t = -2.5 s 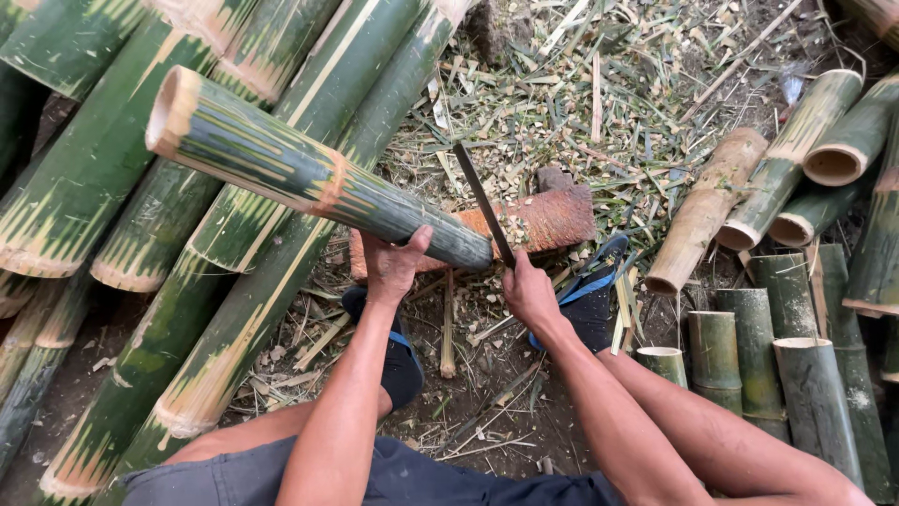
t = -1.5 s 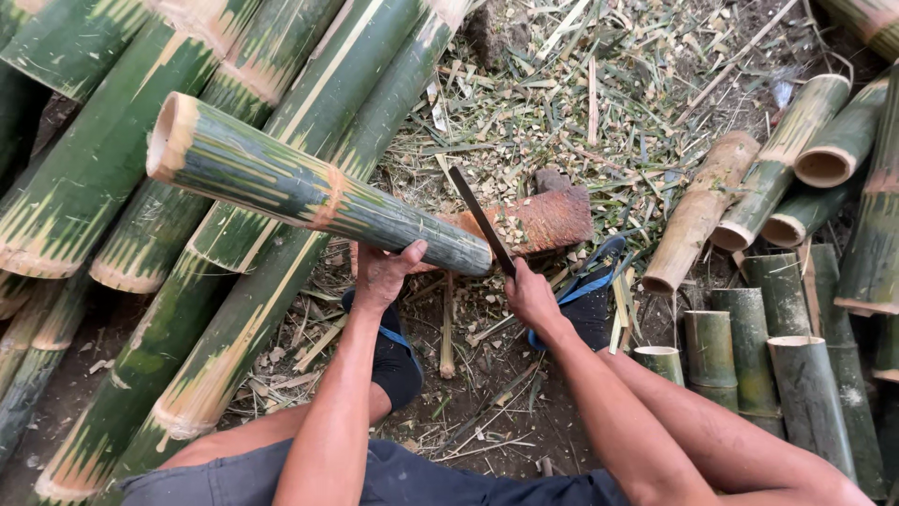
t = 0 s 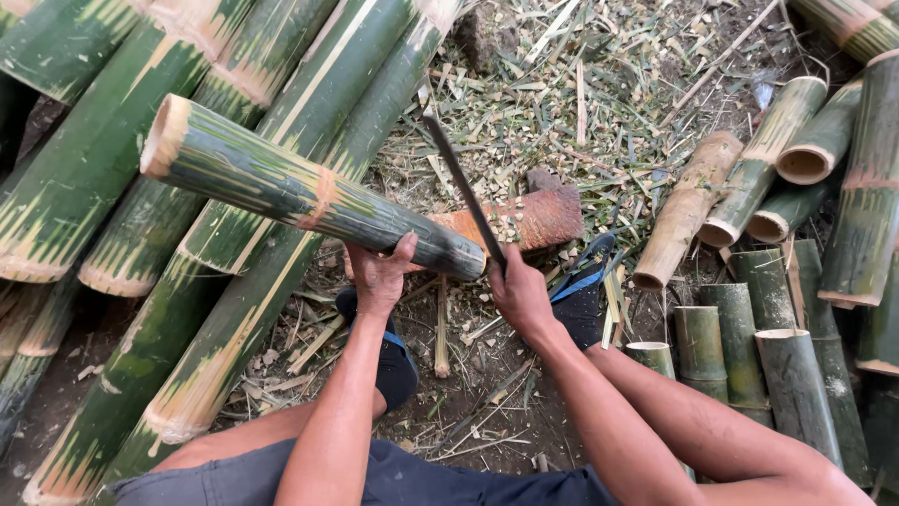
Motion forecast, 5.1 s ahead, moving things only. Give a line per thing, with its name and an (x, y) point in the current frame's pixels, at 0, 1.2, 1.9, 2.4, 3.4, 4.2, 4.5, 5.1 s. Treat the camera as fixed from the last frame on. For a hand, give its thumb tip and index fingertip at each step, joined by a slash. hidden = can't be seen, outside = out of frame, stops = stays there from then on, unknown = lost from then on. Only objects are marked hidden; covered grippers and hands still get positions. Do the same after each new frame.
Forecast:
green bamboo tube with shaved stripes: (315, 195) (312, 191) (307, 201) (299, 199) (300, 201) (301, 209) (325, 209) (299, 190)
machete with blue handle: (471, 201) (486, 216) (486, 183) (485, 239) (478, 186) (480, 230) (498, 237) (496, 170)
left hand: (413, 238)/(380, 213) (408, 226)/(347, 201) (400, 235)/(380, 216) (388, 232)/(327, 203) (392, 230)/(352, 206) (384, 238)/(349, 209) (394, 233)/(340, 206) (394, 211)/(307, 205)
right hand: (495, 267)/(505, 265) (502, 271)/(511, 268) (505, 260)/(513, 259) (500, 291)/(508, 286) (492, 261)/(501, 260) (498, 284)/(506, 280) (505, 291)/(515, 286) (507, 264)/(515, 263)

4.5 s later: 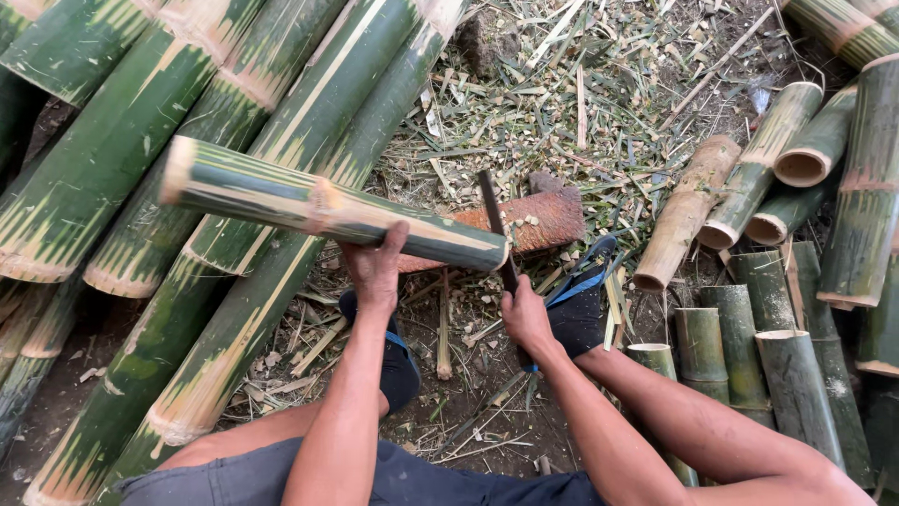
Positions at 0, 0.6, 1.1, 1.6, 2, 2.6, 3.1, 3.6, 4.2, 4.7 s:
green bamboo tube with shaved stripes: (329, 209) (303, 190) (303, 191) (305, 190) (304, 195) (304, 198) (296, 195) (304, 188) (301, 198) (293, 195)
machete with blue handle: (499, 239) (498, 173) (479, 197) (481, 209) (475, 222) (473, 226) (487, 173) (477, 185) (478, 182) (479, 232)
left hand: (398, 233)/(343, 207) (397, 212)/(311, 205) (399, 217)/(322, 202) (400, 225)/(337, 200) (399, 232)/(354, 201) (398, 236)/(350, 203) (401, 235)/(356, 209) (406, 235)/(384, 209) (404, 236)/(387, 215) (395, 230)/(334, 203)
right hand: (505, 293)/(516, 288) (508, 265)/(516, 264) (505, 269)/(508, 269) (500, 264)/(507, 258) (495, 271)/(502, 259) (499, 279)/(506, 273) (501, 263)/(508, 264) (499, 268)/(504, 268) (496, 262)/(503, 265) (497, 288)/(507, 283)

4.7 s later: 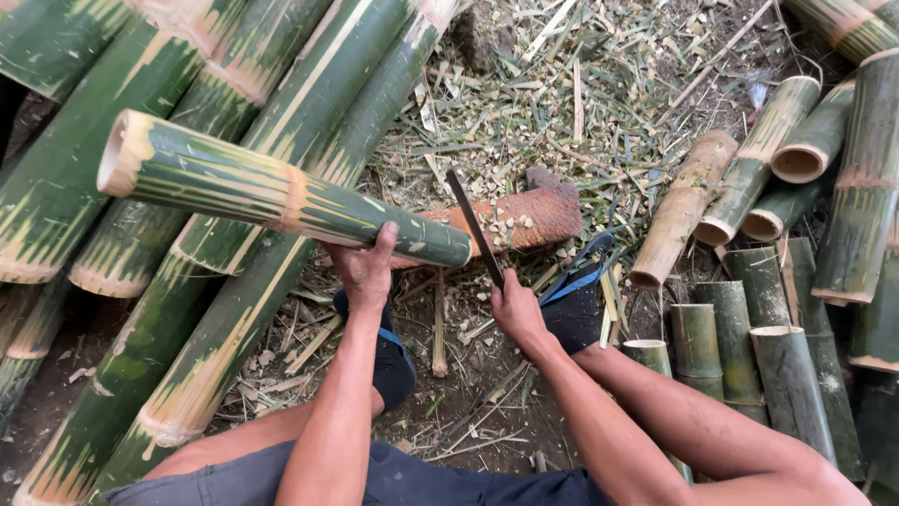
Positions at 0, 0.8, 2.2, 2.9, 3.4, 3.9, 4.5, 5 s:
machete with blue handle: (476, 232) (474, 177) (484, 193) (473, 227) (484, 183) (477, 229) (466, 189) (461, 194)
left hand: (391, 233)/(328, 205) (394, 231)/(359, 209) (396, 228)/(337, 207) (393, 242)/(351, 209) (394, 237)/(318, 217) (387, 239)/(361, 213) (398, 228)/(335, 206) (409, 234)/(358, 213)
right hand: (495, 288)/(505, 283) (493, 263)/(502, 261) (498, 267)/(506, 264) (497, 279)/(506, 272) (499, 268)/(506, 268) (496, 283)/(502, 275) (486, 257)/(493, 254) (487, 258)/(496, 256)

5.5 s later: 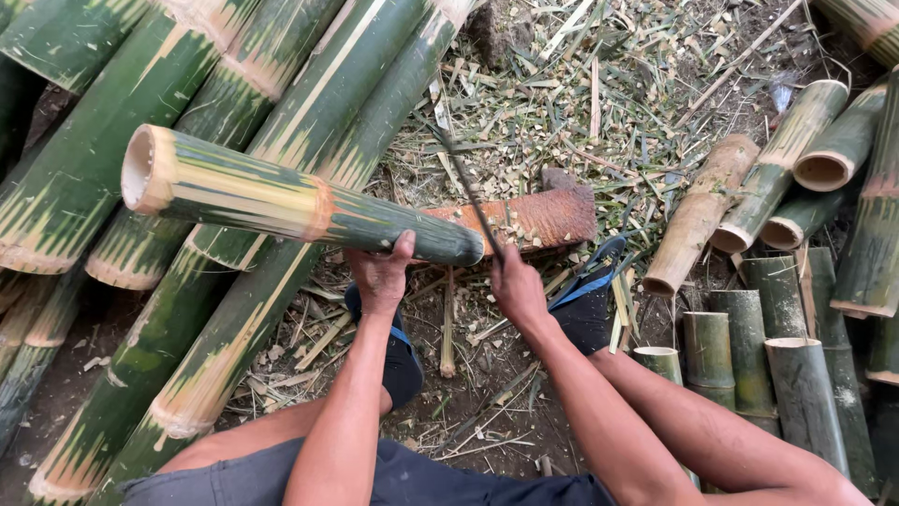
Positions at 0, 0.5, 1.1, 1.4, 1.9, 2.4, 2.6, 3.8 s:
green bamboo tube with shaved stripes: (305, 207) (308, 209) (306, 210) (300, 209) (309, 218) (309, 223) (311, 220) (692, 244)
machete with blue handle: (472, 200) (477, 196) (491, 202) (473, 198) (491, 193) (483, 189) (483, 230) (518, 254)
left hand: (411, 241)/(388, 223) (409, 244)/(387, 219) (408, 239)/(345, 215) (411, 236)/(345, 218) (413, 244)/(378, 218) (407, 253)/(382, 225) (404, 253)/(375, 219) (678, 317)/(663, 279)
right hand: (498, 263)/(507, 262) (501, 265)/(509, 266) (510, 278)/(519, 276) (500, 264)/(507, 262) (503, 269)/(511, 268) (501, 269)/(509, 270) (502, 279)/(509, 273) (703, 375)/(660, 345)

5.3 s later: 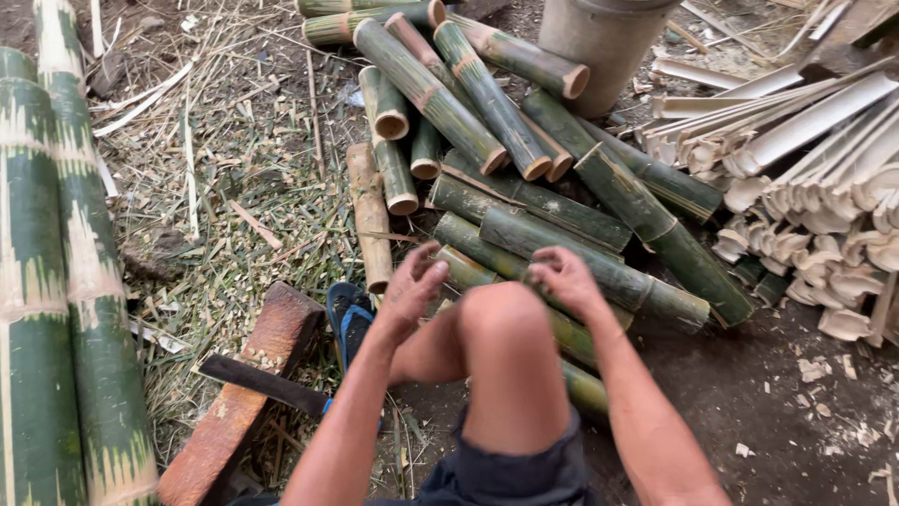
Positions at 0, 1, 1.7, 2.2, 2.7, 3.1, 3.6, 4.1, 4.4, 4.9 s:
machete with blue handle: (267, 385) (267, 385) (267, 385) (295, 379) (287, 391) (190, 409) (264, 384) (275, 376) (307, 385) (250, 439)
plain dull green bamboo tube: (596, 268) (591, 275) (97, 359) outside outside outside outside outside outside outside
left hand: (444, 264)/(436, 243) (440, 256)/(436, 233) (226, 317)/(123, 317) (132, 479)/outside outside outside outside outside outside outside
right hand: (533, 270)/(535, 259) (553, 285)/(557, 237) (264, 348)/(215, 278) (344, 414)/(353, 389) (332, 420)/(332, 393) (263, 446)/(259, 431) (305, 405)/(313, 387) (327, 402)/(330, 383) (352, 416)/(363, 399) (279, 453)/(308, 450)

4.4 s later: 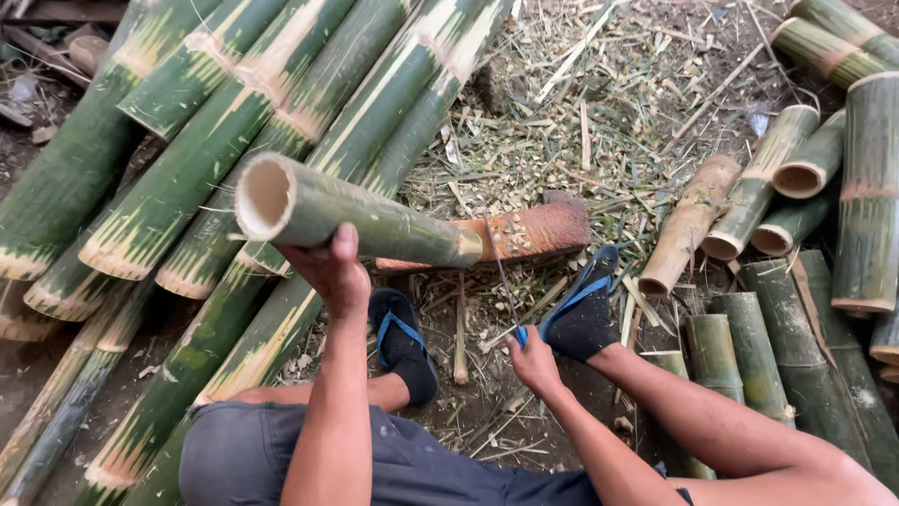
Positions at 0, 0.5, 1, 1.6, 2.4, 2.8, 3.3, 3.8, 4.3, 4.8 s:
machete with blue handle: (503, 278) (464, 276) (464, 283) (480, 241) (492, 269) (421, 239) (421, 226) (436, 251) (423, 236) (502, 265)
plain dull green bamboo tube: (360, 221) (369, 214) (368, 223) (365, 214) (359, 208) (371, 214) (372, 217) (379, 215) (379, 216) (372, 209)
left hand: (340, 226)/(283, 198) (373, 222)/(306, 200) (383, 227)/(315, 204) (375, 214)/(296, 200) (348, 212)/(274, 191) (371, 214)/(292, 200) (371, 212)/(296, 207) (374, 229)/(317, 182) (369, 236)/(337, 174) (372, 211)/(288, 198)
right hand: (510, 334)/(521, 331) (478, 309)/(482, 325) (474, 307)/(473, 322) (500, 285)/(505, 313) (508, 318)/(510, 330) (467, 319)/(468, 327) (469, 312)/(470, 322) (477, 320)/(479, 332) (488, 317)/(492, 335) (516, 310)/(517, 337)

